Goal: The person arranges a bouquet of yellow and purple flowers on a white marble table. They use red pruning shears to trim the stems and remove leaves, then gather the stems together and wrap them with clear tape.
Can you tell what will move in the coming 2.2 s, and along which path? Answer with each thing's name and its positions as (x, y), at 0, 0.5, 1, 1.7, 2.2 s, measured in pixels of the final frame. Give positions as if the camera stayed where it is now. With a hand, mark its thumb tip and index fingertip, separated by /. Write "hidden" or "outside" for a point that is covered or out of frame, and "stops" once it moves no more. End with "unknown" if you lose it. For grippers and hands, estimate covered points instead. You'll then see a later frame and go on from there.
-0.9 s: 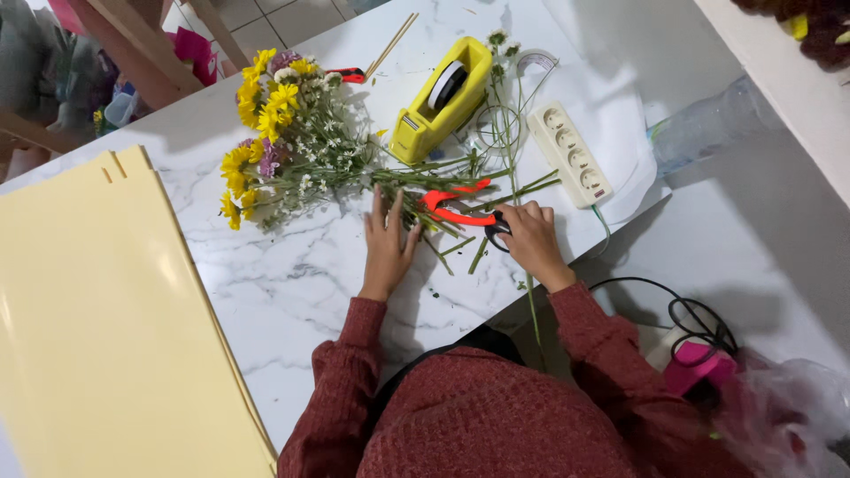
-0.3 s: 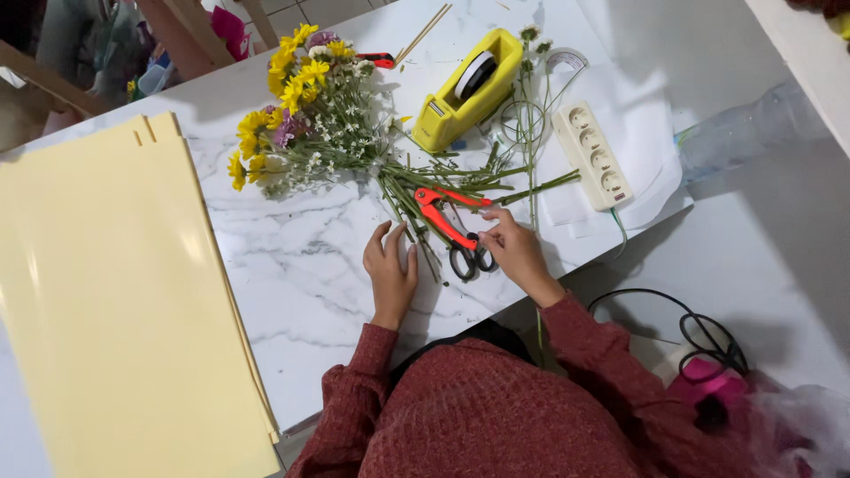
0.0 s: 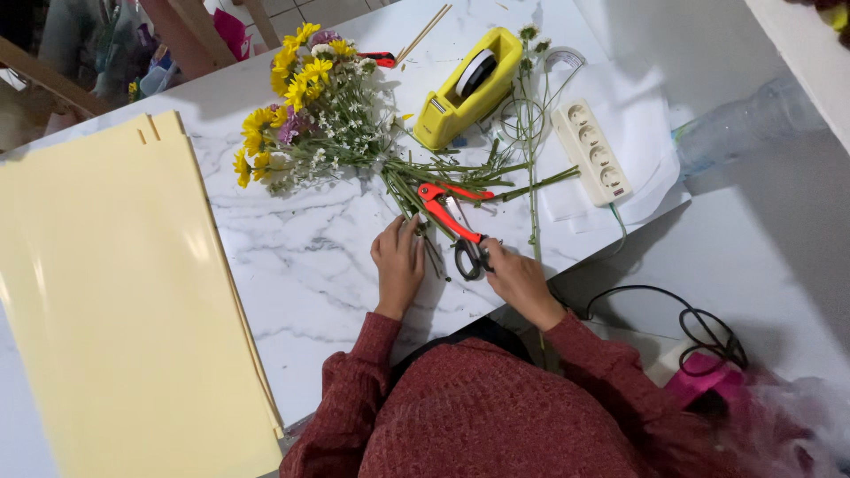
black-handled scissors: (466, 242) (472, 248) (448, 251) (302, 284) (327, 276)
left hand: (421, 242)/(417, 217) (420, 239)/(413, 207) (438, 293)/(417, 239) (302, 329)/(269, 288) (329, 304)/(295, 272)
right hand: (492, 275)/(485, 249) (445, 290)/(449, 289) (451, 281)/(434, 266) (418, 247)/(411, 216) (357, 290)/(353, 285)

